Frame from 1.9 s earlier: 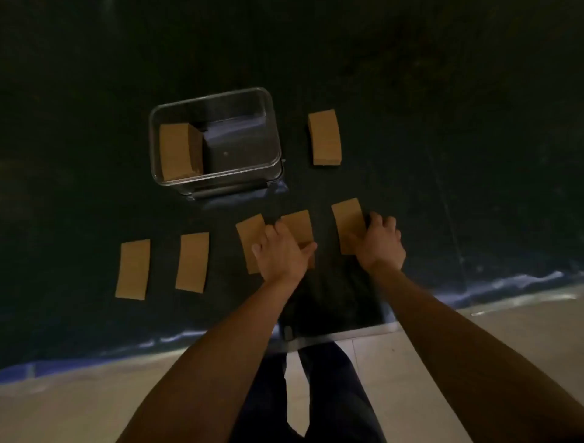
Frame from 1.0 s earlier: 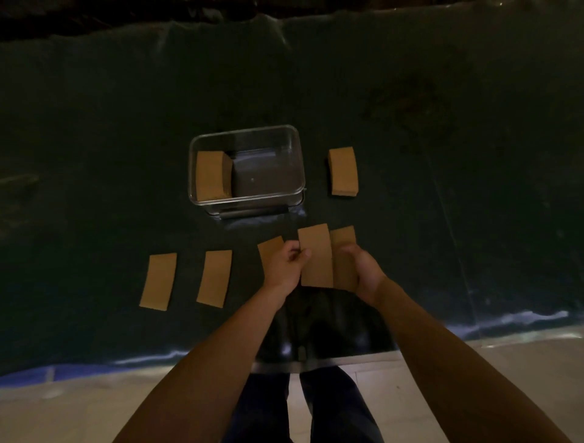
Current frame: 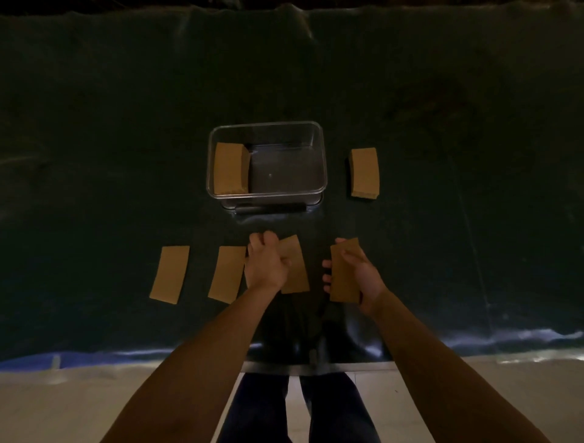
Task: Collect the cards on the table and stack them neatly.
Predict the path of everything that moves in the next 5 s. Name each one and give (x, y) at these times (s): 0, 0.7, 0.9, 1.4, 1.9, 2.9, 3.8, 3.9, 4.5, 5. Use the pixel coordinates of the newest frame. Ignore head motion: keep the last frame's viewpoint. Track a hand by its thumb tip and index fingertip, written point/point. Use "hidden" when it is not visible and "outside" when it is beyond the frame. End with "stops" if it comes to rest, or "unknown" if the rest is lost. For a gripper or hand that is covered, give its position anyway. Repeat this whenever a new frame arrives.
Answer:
brown cardboard card: (345, 271) (312, 275) (311, 278) (303, 273) hidden hidden hidden hidden hidden hidden
brown cardboard card: (293, 265) (230, 277) (230, 278) (250, 270) (279, 267) (311, 261) (295, 257) (270, 255) (225, 258) (225, 261)
left hand: (285, 259)/(278, 242) (222, 261)/(220, 245) (223, 260)/(224, 243) (242, 256)/(239, 241) (273, 253)/(262, 238) (319, 307)/(320, 199) (295, 299)/(304, 203) (276, 297)/(283, 202) (167, 281)/(162, 235) (166, 272)/(167, 247)
right hand: (340, 249)/(336, 241) (306, 252)/(303, 247) (306, 255)/(302, 248) (295, 240)/(287, 239) (289, 219)/(261, 232) (314, 204)/(290, 206) (292, 210)/(273, 216) (271, 209)/(255, 211) (245, 220)/(228, 223) (250, 223)/(229, 225)

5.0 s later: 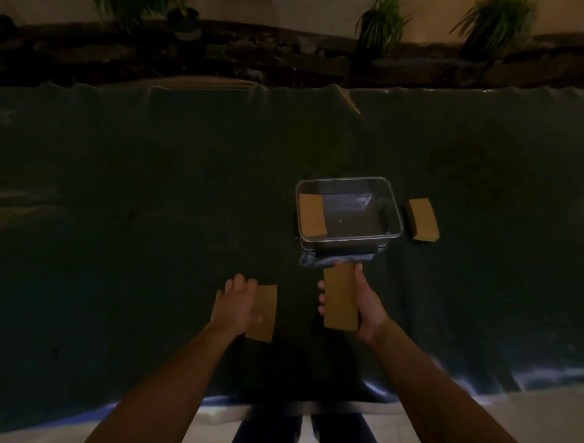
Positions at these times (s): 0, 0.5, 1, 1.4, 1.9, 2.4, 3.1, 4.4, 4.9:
brown cardboard card: (262, 312) (322, 294) (332, 292) (337, 288) (366, 280) (431, 235) (497, 210) hidden hidden
left hand: (260, 312)/(257, 287) (300, 267)/(304, 267) (326, 275)/(322, 258) (339, 327)/(353, 246) (365, 314)/(387, 234) (433, 267)/(456, 192) (477, 213)/(474, 204) (420, 216)/(410, 214) (419, 217)/(408, 215)
right hand: (357, 263)/(333, 265) (335, 259)/(310, 273) (340, 253)/(319, 261) (347, 244)/(323, 249) (374, 227)/(349, 225) (433, 221)/(426, 223) (500, 206)/(493, 201) (435, 217)/(435, 213) (433, 217)/(435, 214)

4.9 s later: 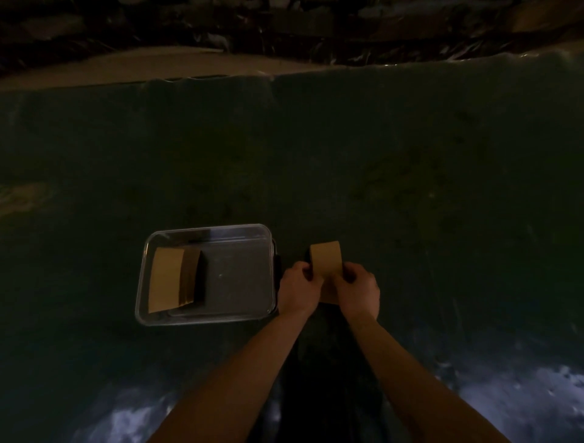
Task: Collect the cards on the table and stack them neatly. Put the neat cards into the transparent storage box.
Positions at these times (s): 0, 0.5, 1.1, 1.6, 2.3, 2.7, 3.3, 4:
stack of brown cardboard cards: (327, 271) (328, 274) (320, 315) (167, 392) (151, 402) (149, 403) (159, 401) (160, 405)
left hand: (318, 273)/(310, 265) (317, 271)/(313, 274) (302, 322)/(311, 316) (160, 424)/(160, 380) (141, 417)/(137, 382) (49, 423)/(38, 390) (88, 413)/(105, 380) (145, 421)/(137, 397)
right hand: (337, 272)/(347, 262) (332, 276)/(337, 273) (319, 329)/(329, 307) (155, 437)/(168, 384) (156, 425)/(161, 385) (160, 423)/(162, 388) (167, 422)/(171, 389) (149, 440)/(197, 382)

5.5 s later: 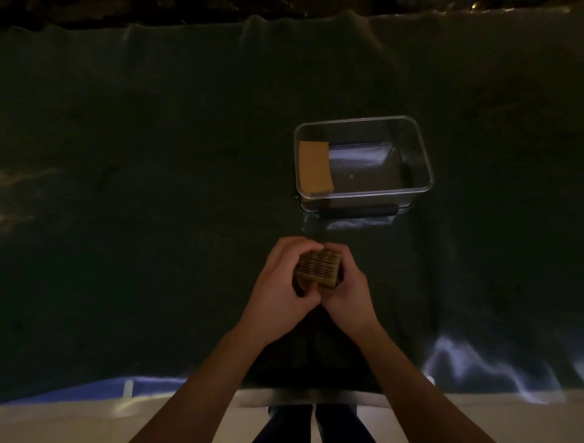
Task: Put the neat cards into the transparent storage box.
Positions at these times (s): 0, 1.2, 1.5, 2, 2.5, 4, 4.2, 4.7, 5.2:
stack of brown cardboard cards: (318, 269) (320, 280) (312, 278) (314, 282) (305, 280) (399, 192) (456, 153) (476, 130) (437, 135)
left hand: (319, 291)/(325, 248) (330, 306)/(316, 254) (268, 277)/(249, 247) (277, 269)/(282, 251) (319, 287)/(304, 260) (449, 208)/(437, 131) (526, 174)/(507, 42) (526, 136)/(491, 73) (460, 92)/(443, 89)
right hand: (305, 287)/(314, 251) (297, 293)/(306, 260) (297, 301)/(310, 264) (295, 301)/(309, 265) (312, 293)/(319, 267) (360, 220)/(371, 172) (415, 191)/(427, 142) (442, 164)/(444, 139) (425, 129)/(407, 111)

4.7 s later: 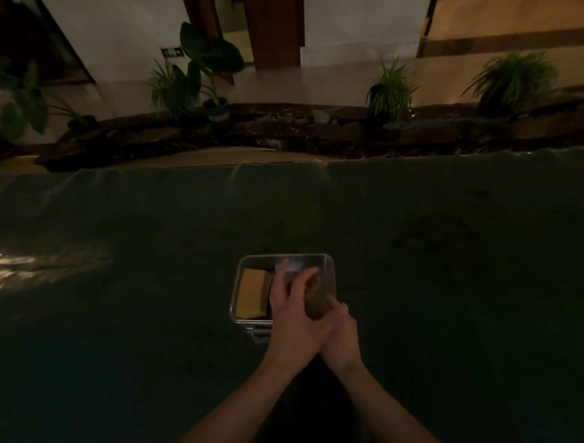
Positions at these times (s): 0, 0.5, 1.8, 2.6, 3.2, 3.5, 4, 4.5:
stack of brown cardboard cards: (318, 298) (303, 293) (300, 272) (289, 279) (300, 278) (302, 285) (316, 294) (320, 295)
left hand: (342, 309)/(318, 263) (316, 265)/(313, 257) (303, 298)/(289, 234) (290, 272)/(289, 266) (296, 276)/(296, 273) (297, 282)/(294, 278) (312, 293)/(308, 288) (315, 292)/(317, 299)
right hand: (302, 317)/(303, 299) (280, 295)/(296, 266) (292, 263)/(290, 263) (291, 273)/(298, 267) (302, 272)/(308, 269) (337, 266)/(335, 262) (333, 277)/(329, 273) (333, 277)/(330, 272)

